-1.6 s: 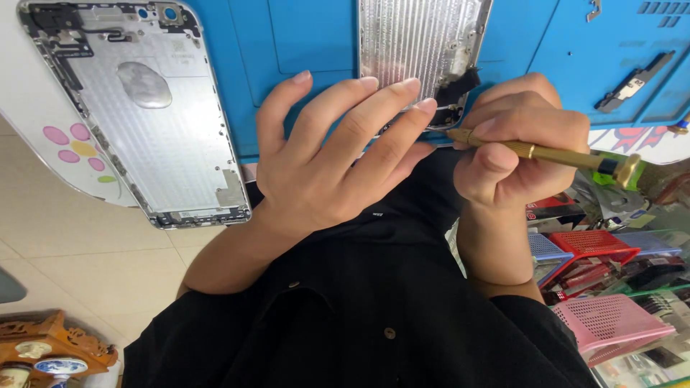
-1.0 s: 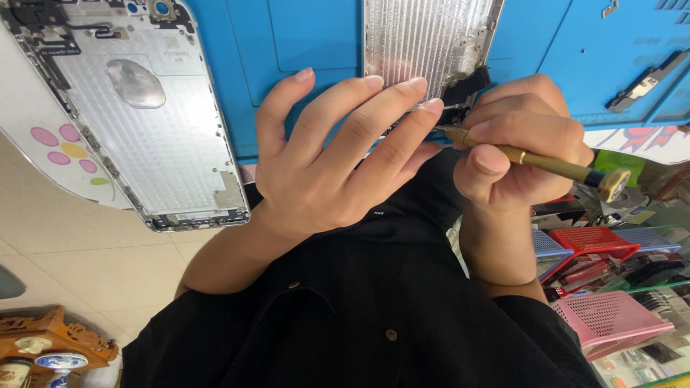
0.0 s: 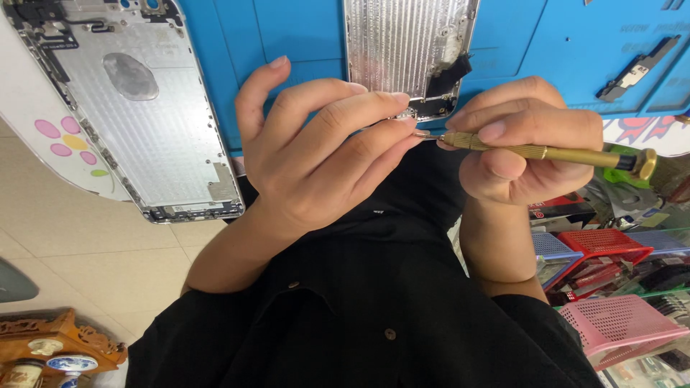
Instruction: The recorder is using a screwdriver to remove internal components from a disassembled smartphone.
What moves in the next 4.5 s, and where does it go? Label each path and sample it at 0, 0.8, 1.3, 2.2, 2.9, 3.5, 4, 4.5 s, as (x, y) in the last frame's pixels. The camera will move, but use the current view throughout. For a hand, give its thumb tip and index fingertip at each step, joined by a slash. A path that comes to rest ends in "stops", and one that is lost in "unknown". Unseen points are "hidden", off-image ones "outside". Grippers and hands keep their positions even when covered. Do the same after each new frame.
gold precision screwdriver: (539, 152) (540, 150) (543, 148) (526, 155) (505, 160) (493, 174) (475, 179) hidden
left hand: (409, 130)/(401, 121) (414, 138)/(406, 124) (412, 135)/(406, 124) (414, 126)/(407, 100) (407, 120)/(406, 101) (407, 124)/(408, 103) (396, 135)/(405, 107) (398, 156)/(408, 130)
right hand: (492, 162)/(506, 122) (498, 169)/(505, 125) (499, 166)/(503, 122) (476, 160)/(486, 122) (449, 157)/(473, 119) (424, 164)/(465, 135) (435, 169)/(542, 163) (427, 193)/(494, 213)

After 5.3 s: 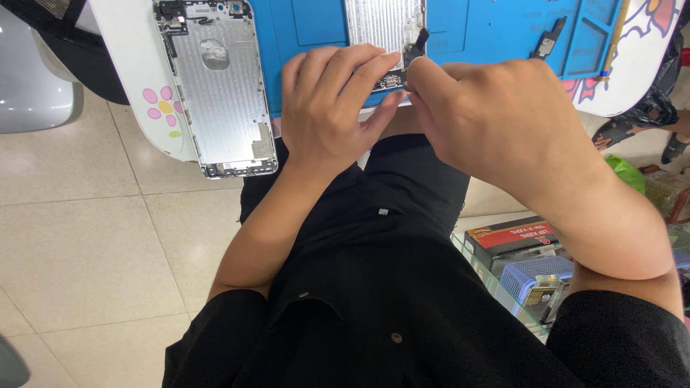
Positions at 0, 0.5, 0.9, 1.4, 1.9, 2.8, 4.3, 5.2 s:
gold precision screwdriver: hidden (436, 95) (580, 69) (550, 44) (576, 49) (515, 52) (519, 49) (491, 76)
left hand: (399, 91)/(395, 58) (403, 89)/(392, 58) (402, 87)/(394, 58) (395, 85)/(387, 62) (431, 87)/(416, 60) (439, 85)/(436, 73) (439, 89)/(413, 54) (493, 296)/(472, 294)
right hand: (400, 104)/(429, 86) (417, 86)/(436, 86) (560, 56)/(574, 56) (556, 37)/(555, 33) (596, 50)/(571, 43) (535, 52)/(506, 50) (534, 49)/(505, 47) (473, 70)/(478, 61)

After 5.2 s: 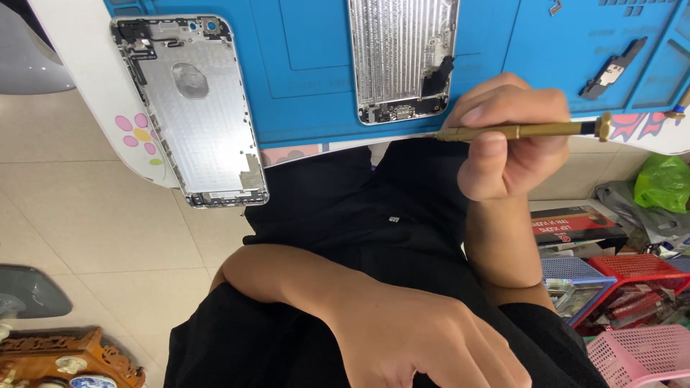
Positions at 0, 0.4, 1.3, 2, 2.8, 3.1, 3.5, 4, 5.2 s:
gold precision screwdriver: (515, 131) (473, 139) (458, 137) (426, 140) (400, 146) (391, 148) (396, 148) hidden (393, 153)
left hand: outside (445, 255)/(447, 229) (360, 141)/(365, 88) (347, 130)/(380, 89) (350, 139)/(377, 105) (348, 139)/(377, 104) (346, 134)/(374, 97) (358, 139)/(383, 105) (372, 148)/(380, 117)
right hand: (493, 125)/(504, 104) (435, 135)/(448, 115) (409, 133)/(431, 109) (388, 129)/(424, 101) (409, 173)/(438, 177) (398, 165)/(433, 169) (395, 173)/(419, 139) (398, 179)/(420, 163) (397, 169)/(424, 175)

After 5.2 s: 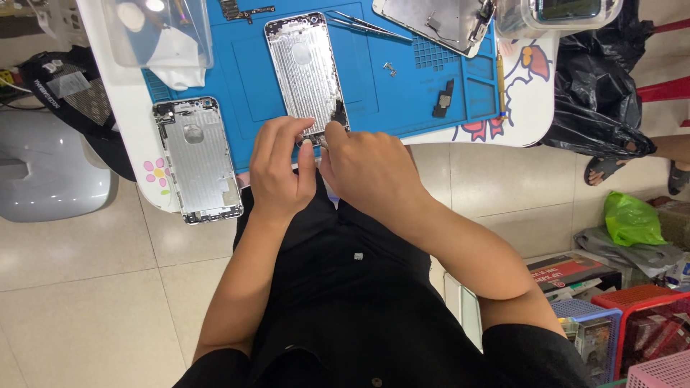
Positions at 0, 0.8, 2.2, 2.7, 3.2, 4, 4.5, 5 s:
gold precision screwdriver: (322, 141) (381, 165) (490, 108) (468, 90) (463, 100) (459, 101) (456, 98) (435, 79)
left hand: (309, 139)/(309, 121) (298, 152)/(310, 124) (328, 131)/(326, 120) (414, 140)/(425, 123) (418, 130)/(428, 117) (417, 132)/(425, 117) (420, 129)/(428, 118) (413, 136)/(426, 122)
right hand: (328, 152)/(344, 151) (377, 171)/(375, 158) (478, 92)/(483, 83) (472, 99)/(453, 71) (463, 97)/(444, 80) (471, 96)/(444, 77) (462, 92)/(448, 77) (447, 79)/(442, 74)

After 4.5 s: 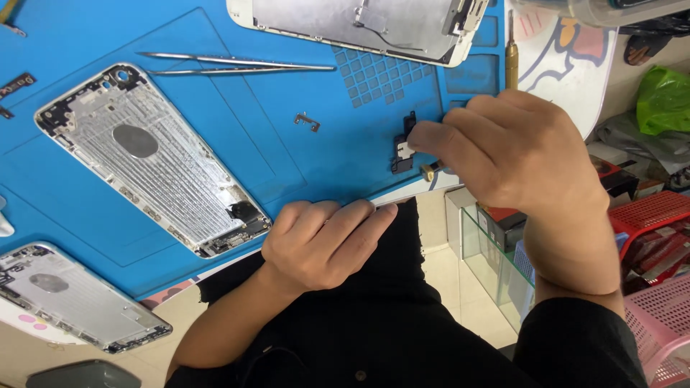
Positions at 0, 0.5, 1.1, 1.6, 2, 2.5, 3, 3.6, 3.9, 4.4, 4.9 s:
gold precision screwdriver: (432, 169) (397, 134) (433, 152) (464, 167) (454, 207) (358, 277) (329, 220) (256, 197) (254, 191) (285, 203) (439, 111)
black and silver speaker module: (404, 147) (404, 147) (404, 147) (411, 163) (398, 200) (322, 278) (286, 224) (251, 198) (256, 201) (260, 196) (250, 195)
left hand: (377, 216)/(388, 205) (368, 225)/(384, 216) (352, 254)/(379, 252) (362, 259)/(374, 259) (355, 273)/(368, 268) (310, 303)/(297, 302) (241, 261)/(234, 238) (240, 259)/(221, 241) (249, 258)/(239, 241) (253, 253)/(249, 235) (263, 263)/(243, 241)
right hand: (446, 149)/(419, 133) (419, 126)/(406, 134) (427, 161)/(433, 172) (416, 173)/(476, 199) (414, 216)/(420, 217) (326, 294)/(335, 296) (286, 226)/(296, 224) (237, 215)/(245, 213) (236, 213)/(240, 206) (261, 217)/(267, 203) (385, 113)/(396, 113)

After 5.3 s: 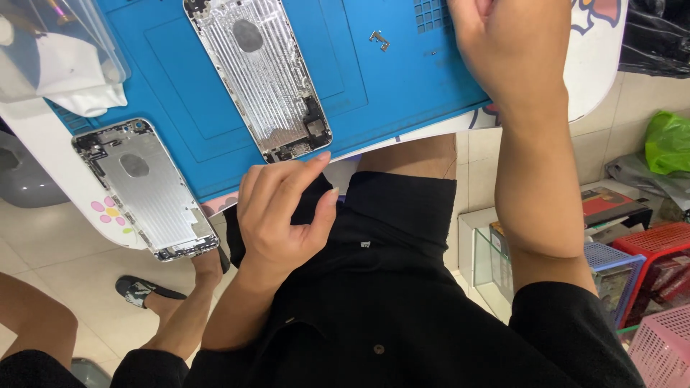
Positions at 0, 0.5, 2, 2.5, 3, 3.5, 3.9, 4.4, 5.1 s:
gold precision screwdriver: (442, 115) (391, 202) (345, 139) (351, 140) (351, 131) (353, 134) (348, 132) stops
small thin metal bracket: hidden (348, 215) (289, 101) (294, 105) (294, 106) (296, 100) (295, 96) (296, 107) (295, 107)
left hand: (332, 187)/(322, 158) (359, 219)/(349, 200) (288, 114)/(281, 93) (293, 119)/(284, 89) (293, 118)/(292, 92) (292, 106)/(284, 92) (294, 104)/(286, 88) (292, 118)/(287, 94) (288, 118)/(292, 93)
right hand: outside/(481, 19) (365, 212)/(372, 204) (321, 147)/(314, 116) (335, 139)/(315, 117) (337, 129)/(312, 113) (332, 125)/(316, 113) (334, 124)/(314, 110) (338, 126)/(314, 116) (335, 129)/(312, 118)

